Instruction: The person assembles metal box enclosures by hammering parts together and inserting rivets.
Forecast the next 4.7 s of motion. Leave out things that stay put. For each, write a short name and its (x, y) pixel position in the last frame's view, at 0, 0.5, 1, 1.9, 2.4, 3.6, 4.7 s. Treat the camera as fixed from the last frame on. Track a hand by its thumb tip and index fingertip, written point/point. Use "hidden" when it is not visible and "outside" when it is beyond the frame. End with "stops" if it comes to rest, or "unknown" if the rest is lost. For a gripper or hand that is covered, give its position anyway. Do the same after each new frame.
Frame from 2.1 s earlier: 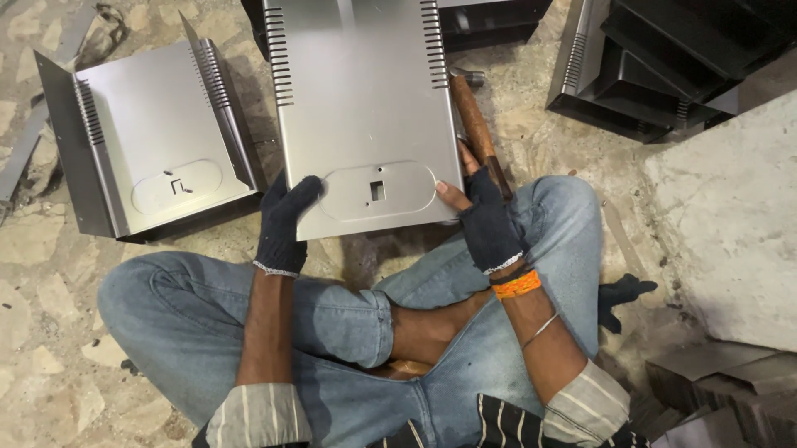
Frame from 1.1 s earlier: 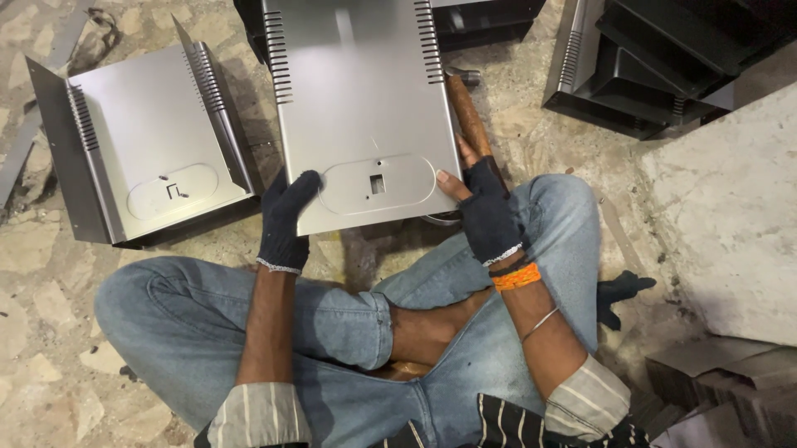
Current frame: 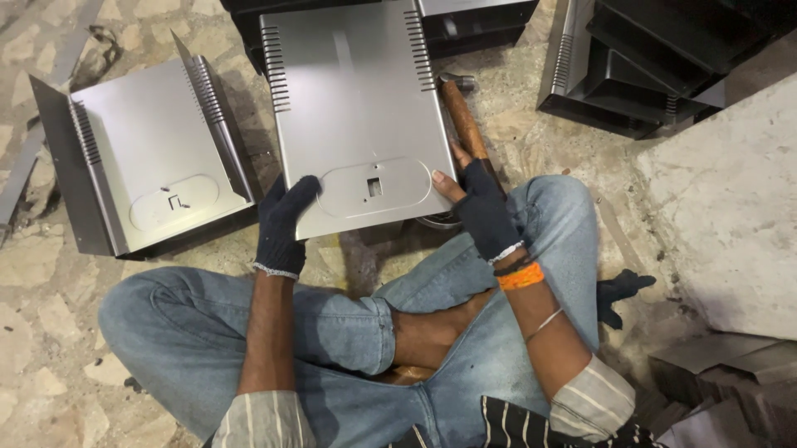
wooden-handled hammer: (468, 132) (461, 130) (491, 175) (434, 245) (439, 244) (455, 201) (446, 145)
right hand: (438, 176)/(447, 142) (451, 130)/(466, 114) (465, 186)/(478, 173) (419, 267)/(443, 246) (431, 268)/(454, 245) (429, 225)/(467, 211) (438, 164)/(446, 146)

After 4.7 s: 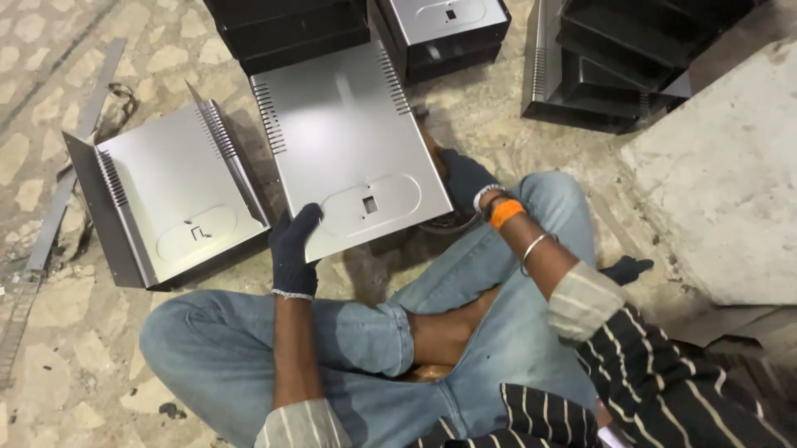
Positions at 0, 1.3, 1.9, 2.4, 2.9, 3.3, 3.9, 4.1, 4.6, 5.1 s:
silver vented metal cover: (346, 144) (164, 167) (154, 181) (158, 187) stops
small metal rivet: hidden hidden hidden hidden hidden hidden hidden hidden (379, 202) (372, 183)
left hand: (310, 210)/(311, 199) (166, 235)/(166, 224) (173, 239)/(139, 262) (342, 214)/(341, 180) (347, 206)/(329, 179) (344, 210)/(326, 183) (341, 208)/(325, 184) (342, 207)/(326, 184) (337, 199)/(322, 179) (336, 197)/(322, 177)
right hand: (432, 176)/(437, 160) (225, 174)/(230, 165) (253, 172)/(252, 161) (416, 201)/(414, 193) (425, 201)/(424, 201) (426, 201)/(424, 198) (365, 226)/(380, 219) (359, 228)/(376, 219) (379, 202)/(386, 195) (374, 192)/(369, 177)

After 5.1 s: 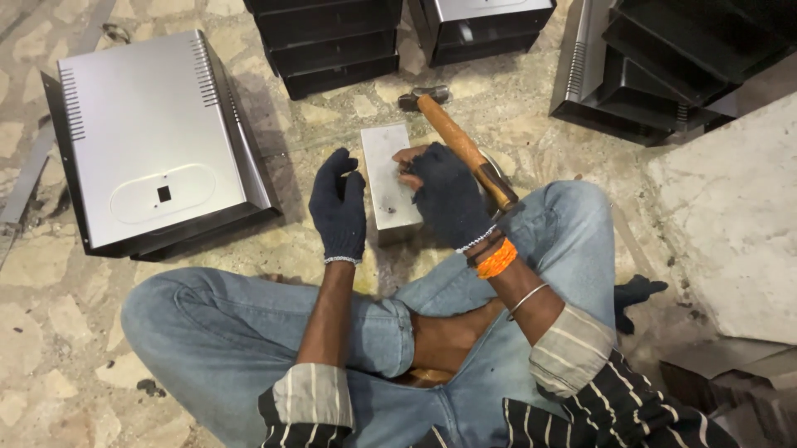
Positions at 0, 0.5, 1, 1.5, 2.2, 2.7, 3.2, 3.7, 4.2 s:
silver vented metal cover: (491, 10) (491, 10) outside (479, 4) (538, 37) (589, 110) (516, 188) (414, 155) (404, 143)
left hand: (357, 177)/(344, 154) (365, 148)/(351, 123) (477, 112)/(463, 93) (442, 91)/(454, 90) (551, 88)/(540, 81) (403, 150)/(429, 139) (352, 172)/(370, 213) (322, 184)/(333, 182) (346, 198)/(346, 181)
right hand: (402, 178)/(399, 161) (434, 144)/(436, 135) (479, 53)/(481, 11) (473, 90)/(473, 89) (553, 117)/(536, 134) (621, 200)/(606, 178) (614, 208)/(582, 211) (499, 184)/(488, 145) (469, 205)/(483, 153)

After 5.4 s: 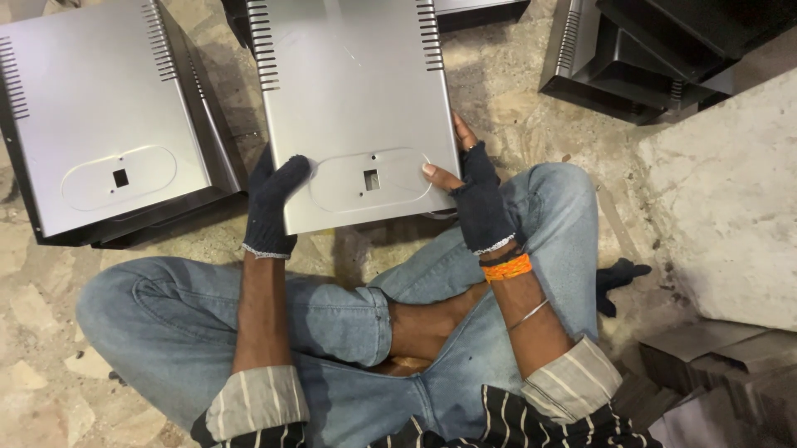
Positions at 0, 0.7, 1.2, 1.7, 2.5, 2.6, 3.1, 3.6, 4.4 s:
wooden-handled hammer: (490, 155) (490, 155) (490, 155) (490, 155) (490, 155) (490, 155) (495, 108) (487, 256) (440, 252)
right hand: (424, 169)/(453, 112) (428, 167)/(455, 112) (429, 167)/(456, 112) (429, 164)/(455, 115) (461, 138)/(469, 123) (464, 125)/(478, 115) (494, 161)/(495, 149) (454, 256)/(479, 219) (414, 245)/(432, 199)

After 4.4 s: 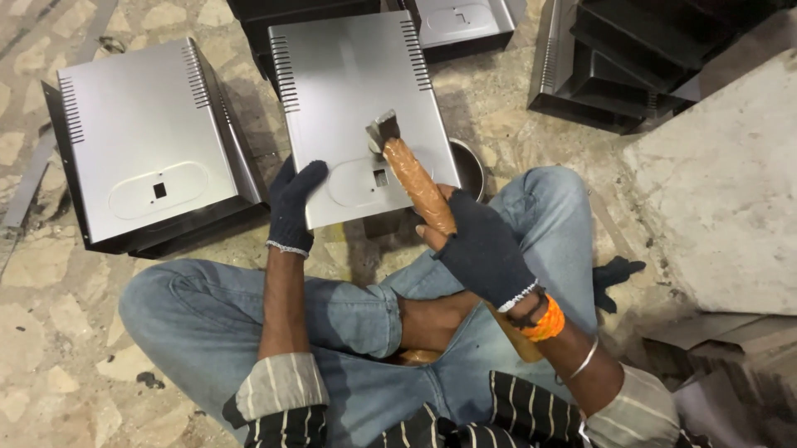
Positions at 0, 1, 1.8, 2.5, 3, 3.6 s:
wooden-handled hammer: (441, 221) (433, 243) (529, 120) (460, 183) (459, 126) (434, 110)
left hand: (320, 167)/(316, 149) (321, 168)/(315, 150) (322, 172)/(316, 152) (320, 173)/(314, 153) (312, 176)/(307, 157) (308, 176)/(308, 163)
right hand: (419, 229)/(433, 188) (422, 255)/(439, 232) (456, 165)/(488, 135) (437, 211)/(465, 187) (448, 127)/(468, 101) (436, 117)/(436, 120)

